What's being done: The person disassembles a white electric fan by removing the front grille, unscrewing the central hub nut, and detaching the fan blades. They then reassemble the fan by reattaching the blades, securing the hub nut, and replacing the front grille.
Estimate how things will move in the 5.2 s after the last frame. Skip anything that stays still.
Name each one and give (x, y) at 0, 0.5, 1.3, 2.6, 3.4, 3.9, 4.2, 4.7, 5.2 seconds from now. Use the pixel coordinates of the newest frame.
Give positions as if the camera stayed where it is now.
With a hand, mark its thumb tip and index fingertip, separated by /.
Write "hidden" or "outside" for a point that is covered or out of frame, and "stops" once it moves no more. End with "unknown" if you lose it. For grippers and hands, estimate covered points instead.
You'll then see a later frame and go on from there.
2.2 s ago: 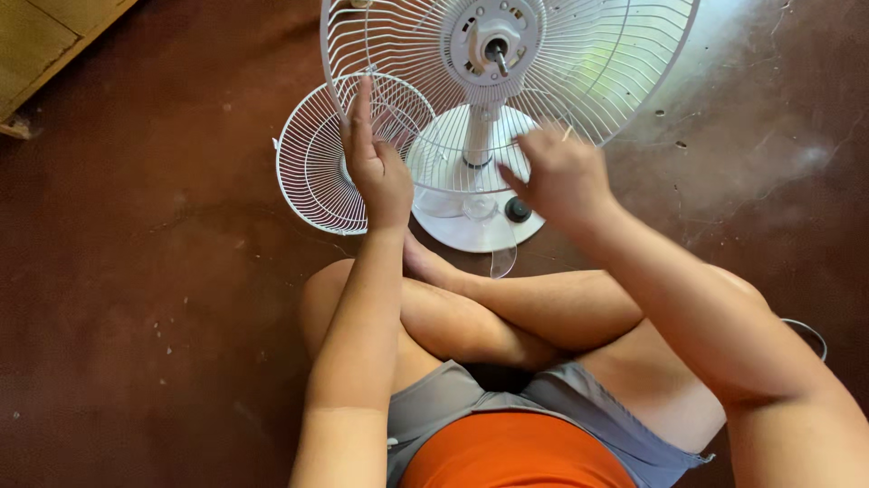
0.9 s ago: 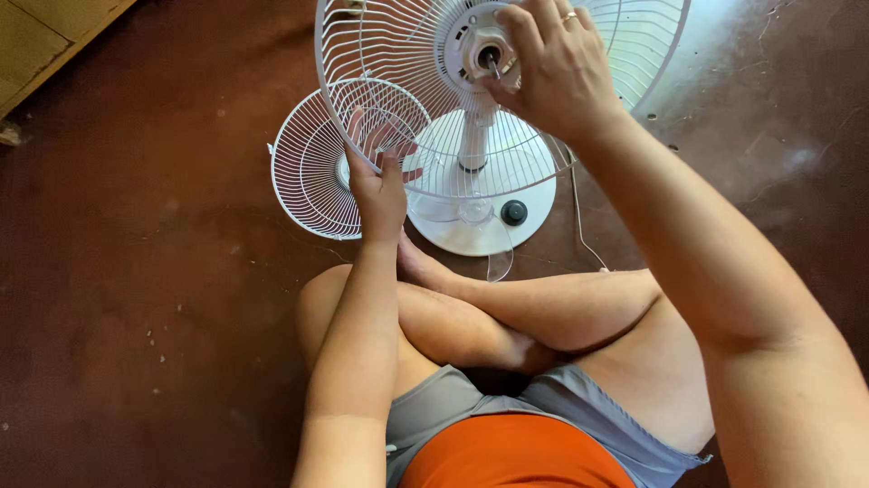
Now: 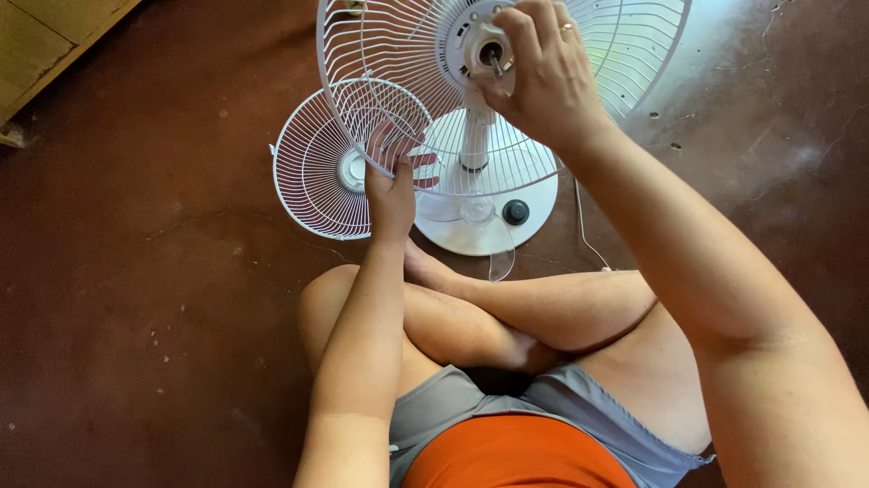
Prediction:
right hand: (491, 84)/(504, 29) (499, 76)/(479, 58) (489, 68)/(469, 53) (498, 80)/(507, 38) (484, 81)/(511, 41) (498, 80)/(494, 30) (483, 85)/(510, 37) (496, 81)/(488, 35) (480, 83)/(485, 41)

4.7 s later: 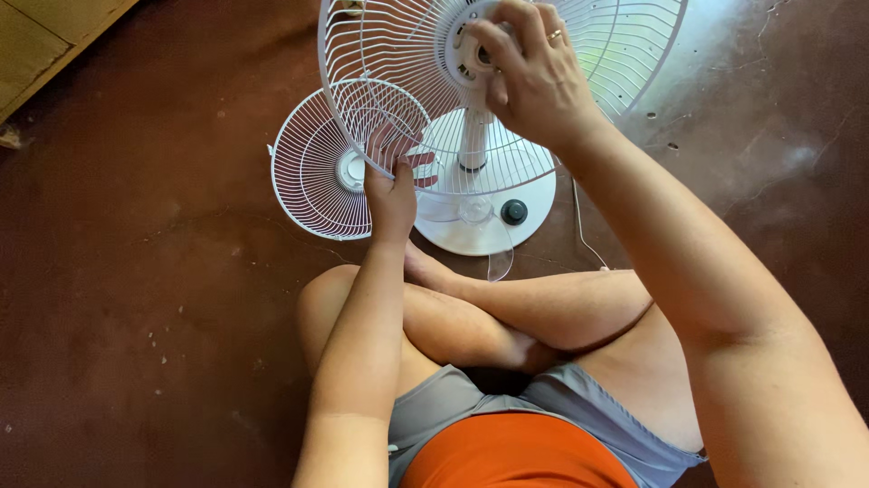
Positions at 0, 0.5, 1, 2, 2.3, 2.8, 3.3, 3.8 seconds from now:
right hand: (494, 80)/(486, 34) (479, 82)/(484, 40) (478, 86)/(512, 30) (478, 80)/(489, 34) (478, 75)/(477, 30) (480, 74)/(489, 29) (484, 79)/(513, 25) (469, 66)/(470, 31)

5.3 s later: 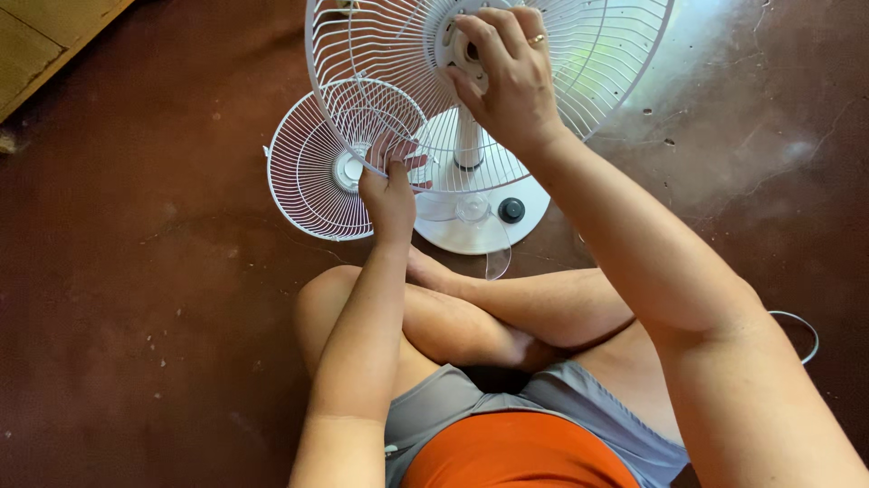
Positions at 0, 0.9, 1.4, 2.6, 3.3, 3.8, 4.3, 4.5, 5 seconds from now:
right hand: (455, 72)/(465, 23) (452, 71)/(461, 27) (469, 79)/(498, 35) (454, 68)/(478, 24) (450, 68)/(465, 29) (469, 79)/(498, 32) (454, 63)/(482, 20) (468, 85)/(504, 40) (467, 74)/(478, 23)

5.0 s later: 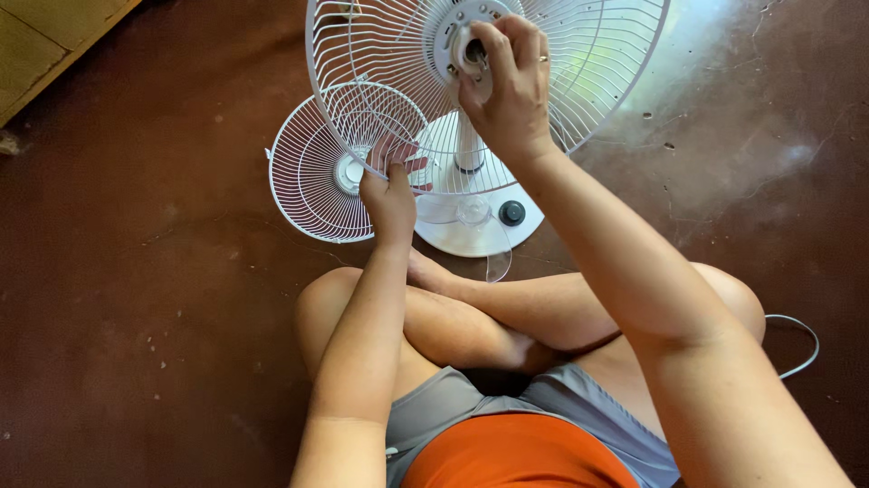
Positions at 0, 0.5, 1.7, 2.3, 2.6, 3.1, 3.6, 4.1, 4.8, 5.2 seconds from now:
white wire rear fan grille with open hub: (478, 43) (483, 45) (482, 44) (480, 46) (481, 45) (480, 48) (481, 47) (483, 48) (483, 46) (487, 59)
white plastic hub nut: (474, 50) (476, 57) (475, 55) (488, 129) (497, 251) (540, 192) (532, 195) stops
right hand: (467, 77)/(478, 26) (490, 78)/(470, 44) (471, 72)/(470, 41) (476, 150)/(485, 102) (503, 271)/(484, 240) (536, 189)/(544, 175) (534, 197)/(532, 187) (533, 195)/(545, 174) (610, 87)/(610, 68) (621, 109)/(619, 91)

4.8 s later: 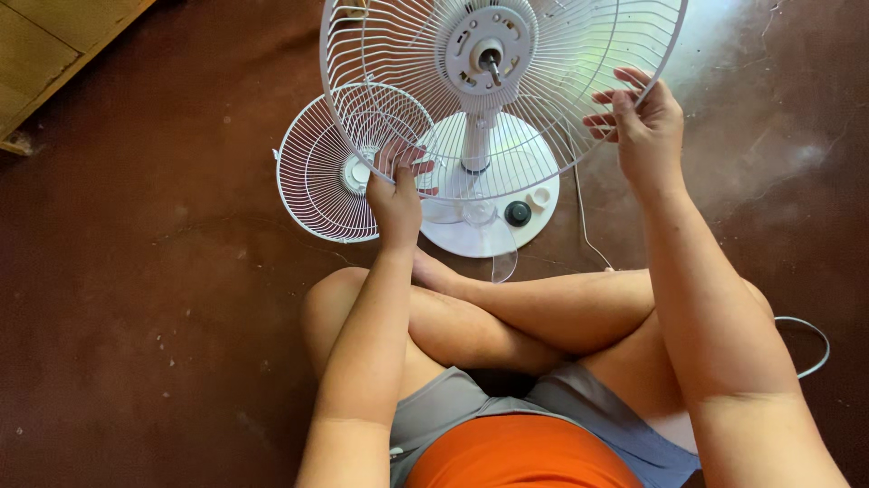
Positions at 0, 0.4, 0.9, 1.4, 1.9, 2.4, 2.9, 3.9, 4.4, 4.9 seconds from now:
white wire rear fan grille with open hub: (492, 50) (496, 63) (569, 81) (697, 106) (640, 156) (632, 161) stops
left hand: (406, 165)/(403, 138) (398, 179)/(395, 148) (421, 208)/(419, 169) (590, 192)/(573, 163) (582, 206)/(548, 167) (584, 205)/(570, 185) (583, 204)/(550, 189) (408, 231)/(405, 230) stops
right hand: (618, 91)/(619, 71) (630, 113)/(628, 95) (714, 161)/(716, 138) (816, 183)/(814, 163) (726, 194)/(717, 193) (710, 198)/(699, 198) (696, 213)/(691, 218) (554, 236)/(547, 235) (662, 180)/(652, 182) (722, 200)/(753, 202)

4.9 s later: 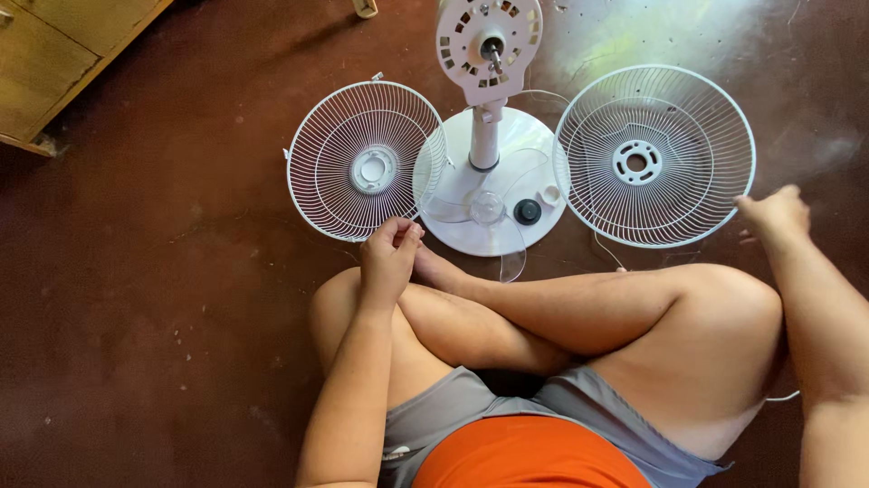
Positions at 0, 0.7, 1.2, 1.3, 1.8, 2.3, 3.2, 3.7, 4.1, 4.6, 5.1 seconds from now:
white wire rear fan grille with open hub: (641, 161) (642, 164) (697, 128) (725, 97) (658, 14) (494, 75) (496, 48) (494, 46) stops
left hand: (417, 226)/(416, 227) (417, 228)/(416, 228) (416, 226)/(417, 226) (412, 223)/(414, 224) (400, 191)/(406, 116) (373, 182)/(365, 145) (384, 141)/(374, 105) (382, 129)/(376, 94) (379, 120)/(374, 90) (382, 125)/(376, 100) (395, 136)/(392, 117)
right hand: (741, 199)/(774, 200) (713, 220)/(698, 233) (784, 199)/(771, 193) (807, 185)/(795, 170) (847, 118)/(821, 93) (687, 112)/(668, 93) (659, 90)/(646, 69) (644, 98)/(634, 76) (636, 103)/(628, 81) (627, 97)/(618, 82) (642, 94)/(623, 84)

